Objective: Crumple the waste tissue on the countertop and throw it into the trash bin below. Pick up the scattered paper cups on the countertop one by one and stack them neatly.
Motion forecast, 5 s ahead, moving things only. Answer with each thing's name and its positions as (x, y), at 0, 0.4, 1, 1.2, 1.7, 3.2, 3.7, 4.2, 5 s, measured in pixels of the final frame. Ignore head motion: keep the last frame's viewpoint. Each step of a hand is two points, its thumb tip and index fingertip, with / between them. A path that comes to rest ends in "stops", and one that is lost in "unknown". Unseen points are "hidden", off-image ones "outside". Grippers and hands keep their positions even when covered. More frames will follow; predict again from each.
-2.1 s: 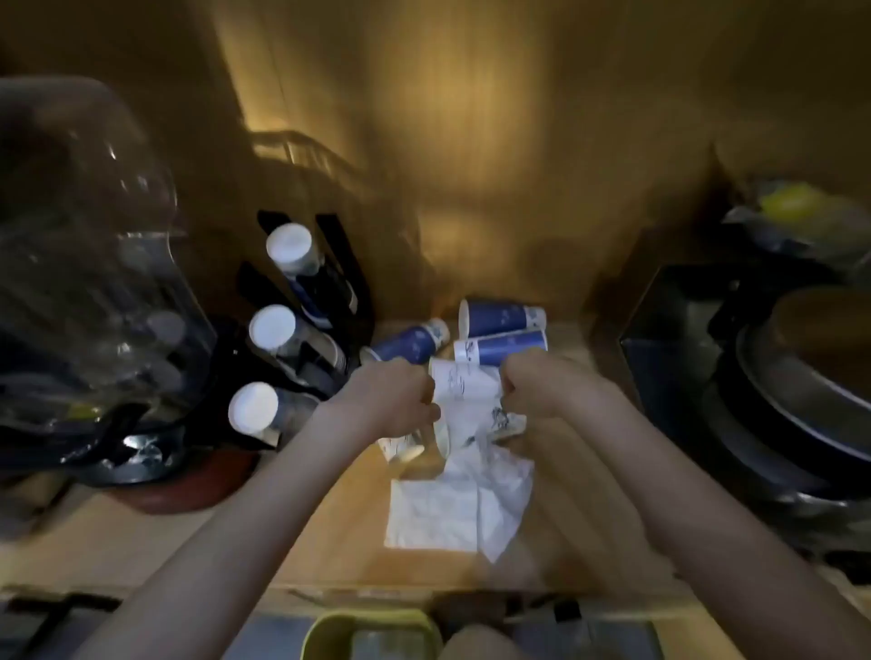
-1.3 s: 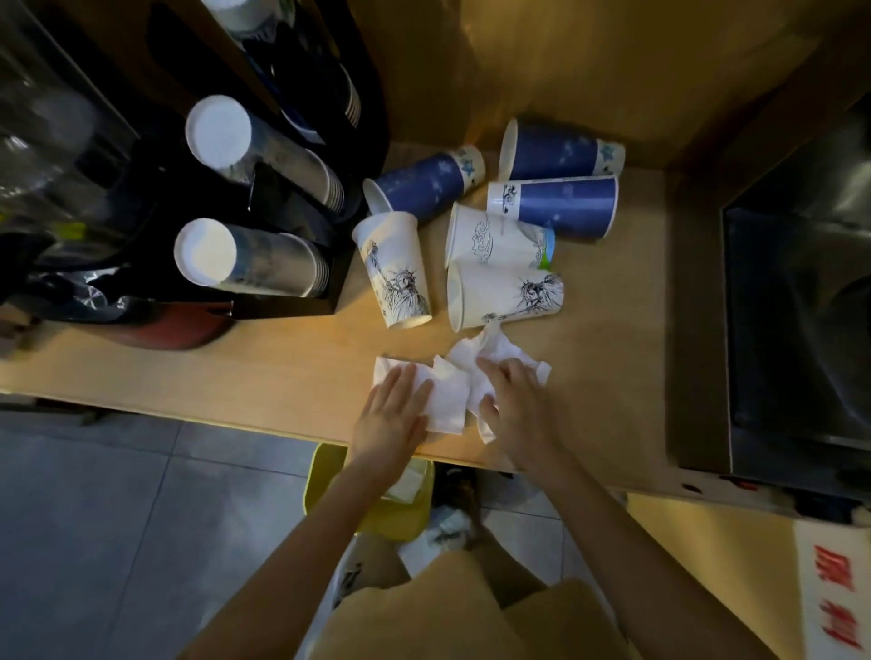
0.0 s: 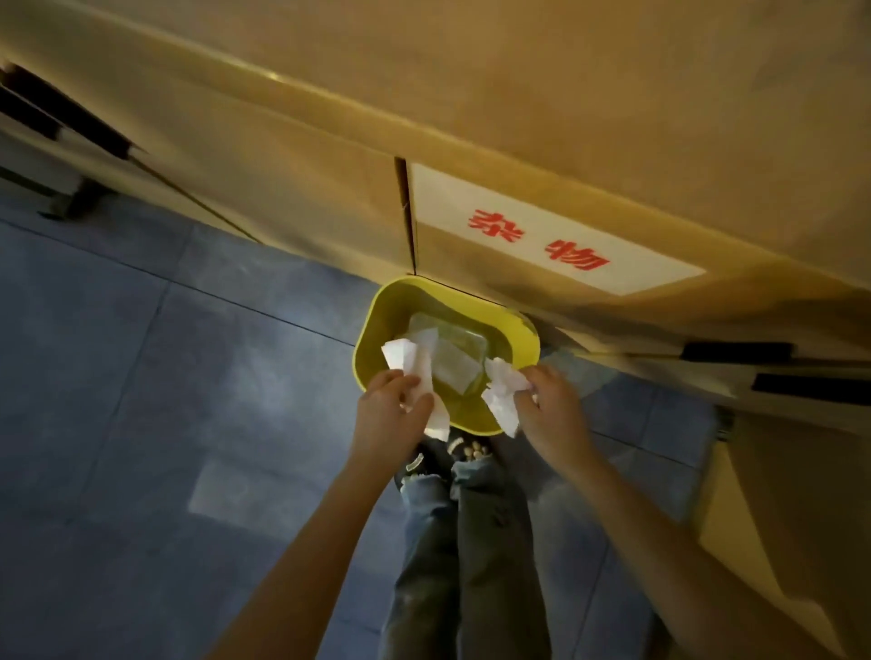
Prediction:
flat white tissue: (415, 374) (415, 345) (432, 332) (432, 332) hidden hidden hidden hidden hidden
crumpled white tissue: (504, 392) (463, 360) (467, 361) (467, 361) (467, 361) hidden hidden hidden hidden
left hand: (424, 392)/(417, 375) (432, 363)/(424, 356) (423, 357)/(420, 353) (445, 352)/(441, 373) outside outside outside outside outside
right hand: (522, 388)/(514, 385) (471, 371)/(469, 353) (487, 347)/(490, 357) (516, 339)/(519, 360) outside outside outside outside outside

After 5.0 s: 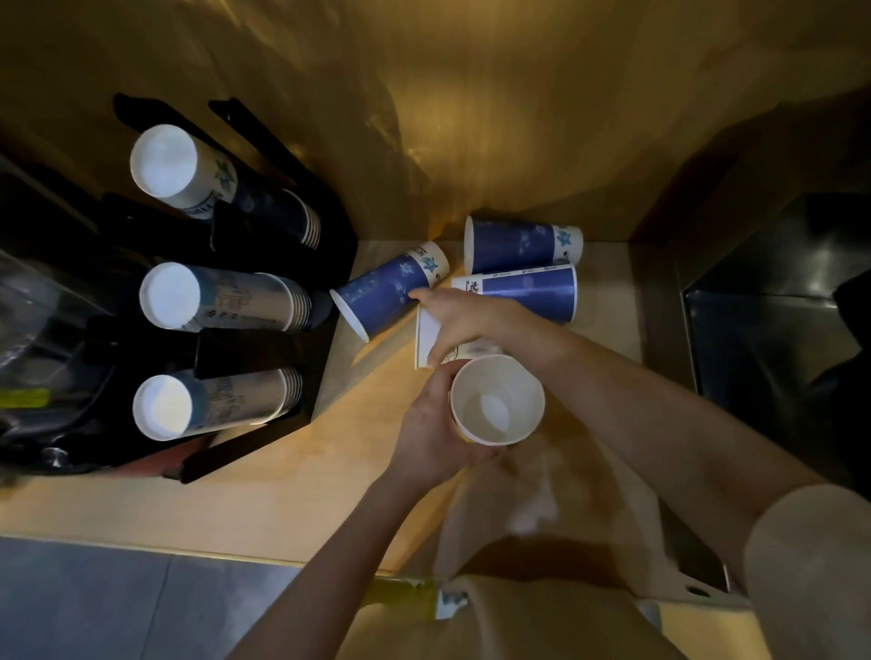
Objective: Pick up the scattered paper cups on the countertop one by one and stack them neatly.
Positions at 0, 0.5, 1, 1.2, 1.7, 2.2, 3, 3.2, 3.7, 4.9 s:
white paper cup with ink drawing: (497, 400) (497, 398) (491, 408) (481, 421) hidden hidden hidden hidden hidden hidden
white paper cup with blue base: (490, 433) (490, 431) (490, 428) (482, 429) (492, 426) (597, 419) (601, 407) stops
white paper cup with green and blue base: (442, 340) (442, 309) (510, 327) (495, 378) (499, 398) (617, 395) stops
blue paper cup: (389, 290) (389, 290) (389, 290) (389, 290) (389, 290) (389, 290) (389, 290) (389, 290) (400, 281) (403, 354)
blue paper cup: (524, 293) (524, 293) (524, 293) (524, 293) (524, 293) (524, 293) (524, 293) (509, 296) (507, 304) (505, 324)
left hand: (508, 450)/(473, 365) (510, 448)/(472, 366) (505, 449)/(476, 380) (513, 450)/(475, 356) (520, 446)/(476, 356) (635, 451)/(605, 344) (525, 373)/(536, 304) (449, 312)/(459, 266) (397, 332)/(386, 258) (440, 380)/(416, 310)
right hand: (430, 366)/(411, 291) (419, 324)/(424, 241) (506, 345)/(547, 232) (484, 431)/(523, 323) (485, 452)/(522, 359) (598, 445)/(647, 356) (569, 329)/(583, 293) (533, 302)/(542, 252) (545, 324)/(532, 260) (482, 349)/(507, 258)

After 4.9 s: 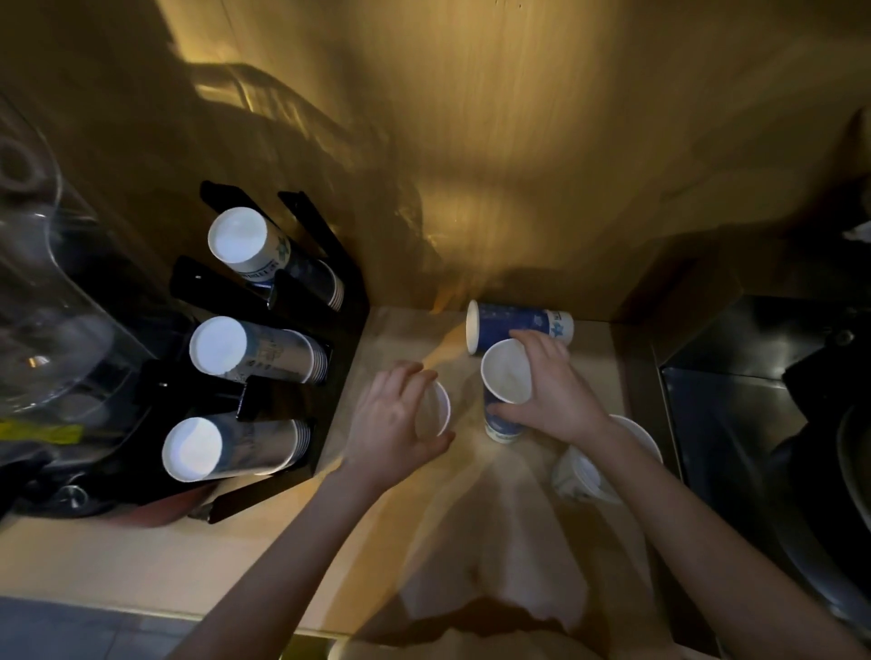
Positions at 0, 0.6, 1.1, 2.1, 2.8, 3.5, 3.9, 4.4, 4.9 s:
blue paper cup: (419, 410) (401, 414) (396, 433) (414, 417) (444, 405) (447, 405) (441, 417) (444, 409) (428, 368)
blue paper cup: (506, 388) (494, 362) (417, 369) (418, 400) (445, 393) (447, 392) (441, 411) (405, 389) (353, 355)
blue paper cup: (519, 325) (519, 325) (519, 325) (519, 325) (517, 323) (501, 264) (445, 351) (444, 389) (424, 363)
left hand: (451, 435)/(431, 370) (438, 447)/(366, 364) (444, 451)/(375, 387) (454, 438)/(395, 378) (477, 429)/(424, 357) (478, 432)/(426, 364) (479, 431)/(424, 368) (479, 428)/(425, 379) (421, 407)/(408, 309)
right hand: (488, 409)/(511, 330) (475, 389)/(513, 303) (404, 414)/(417, 288) (406, 435)/(410, 361) (491, 358)/(493, 297) (474, 263)/(526, 196) (429, 391)/(469, 291) (436, 413)/(463, 356) (453, 317)/(420, 397)

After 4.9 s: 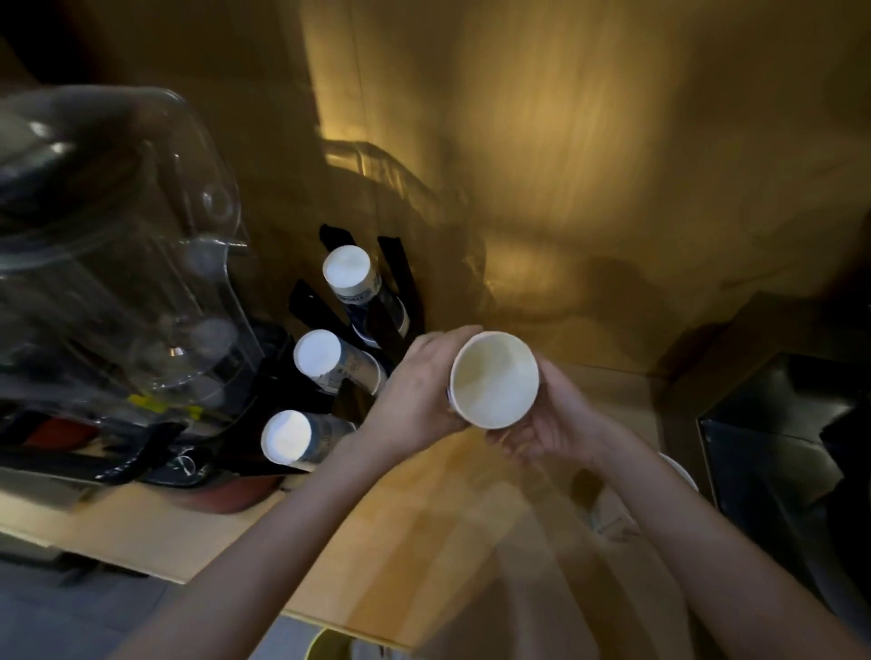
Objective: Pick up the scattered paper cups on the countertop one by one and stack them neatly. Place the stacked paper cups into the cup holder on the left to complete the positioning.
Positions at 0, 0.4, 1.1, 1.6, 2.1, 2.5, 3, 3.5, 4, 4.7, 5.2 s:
white paper cup with blue base: (619, 510) (619, 510) (619, 510) (619, 510) (619, 510) (619, 510) (619, 510) (625, 516) (537, 429) (360, 347) (249, 397)
white paper cup with green and blue base: (674, 476) (674, 476) (674, 476) (674, 476) (674, 476) (674, 476) (674, 476) (649, 490) (551, 424) hidden hidden
blue paper cup: (490, 388) (411, 241) (319, 213) (351, 258) (353, 268) (353, 276) stops
blue paper cup: (435, 366) (399, 325) hidden hidden hidden hidden hidden hidden hidden hidden hidden
blue paper cup: (493, 380) (358, 337) hidden hidden hidden hidden hidden hidden hidden hidden hidden
left hand: (488, 416)/(484, 333) (339, 337)/(362, 266) (314, 190)/(255, 127) (363, 261)/(331, 217) (368, 274)/(330, 225) (455, 305)/(455, 240) (603, 444)/(612, 385) (618, 496)/(610, 479) (514, 376)/(557, 454) (352, 437)/(321, 346) (174, 486)/(143, 344)
right hand: (516, 346)/(480, 414) (415, 291)/(398, 295) (318, 283)/(357, 222) (348, 284)/(363, 232) (361, 287)/(371, 250) (471, 323)/(481, 275) (651, 461)/(677, 426) (679, 499)/(668, 490) (582, 411)/(575, 385) (318, 433)/(363, 348) (210, 463)/(263, 390)

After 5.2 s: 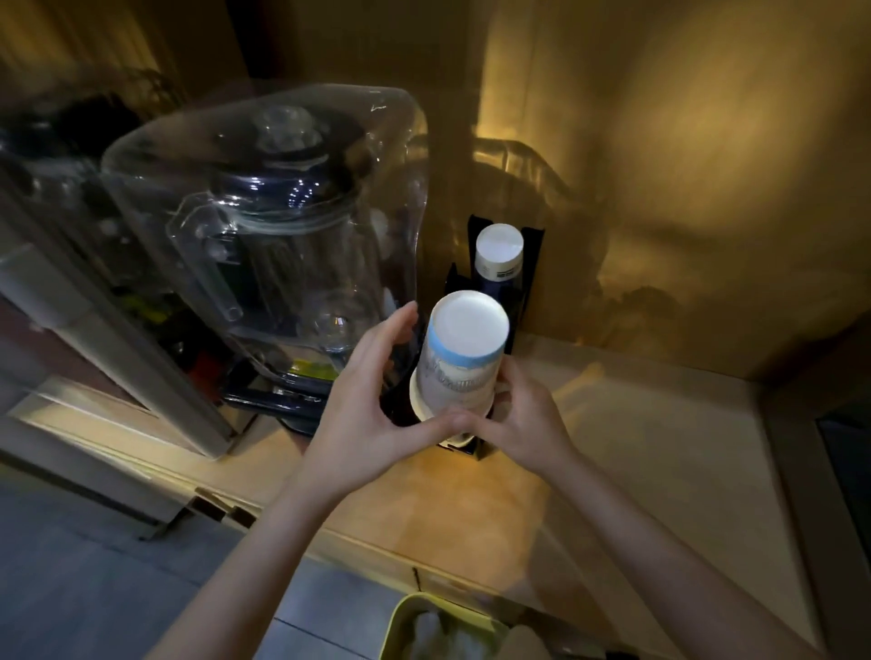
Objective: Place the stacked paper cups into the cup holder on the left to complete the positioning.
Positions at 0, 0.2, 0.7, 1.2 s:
white paper cup with blue base: (460, 357) (443, 372) (440, 393) (450, 403)
left hand: (470, 413)/(420, 299) (452, 399)/(425, 306) (449, 411)/(429, 348) (453, 420)/(435, 366)
right hand: (444, 408)/(468, 352) (426, 423)/(456, 354) (439, 413)/(454, 362) (453, 416)/(459, 375)

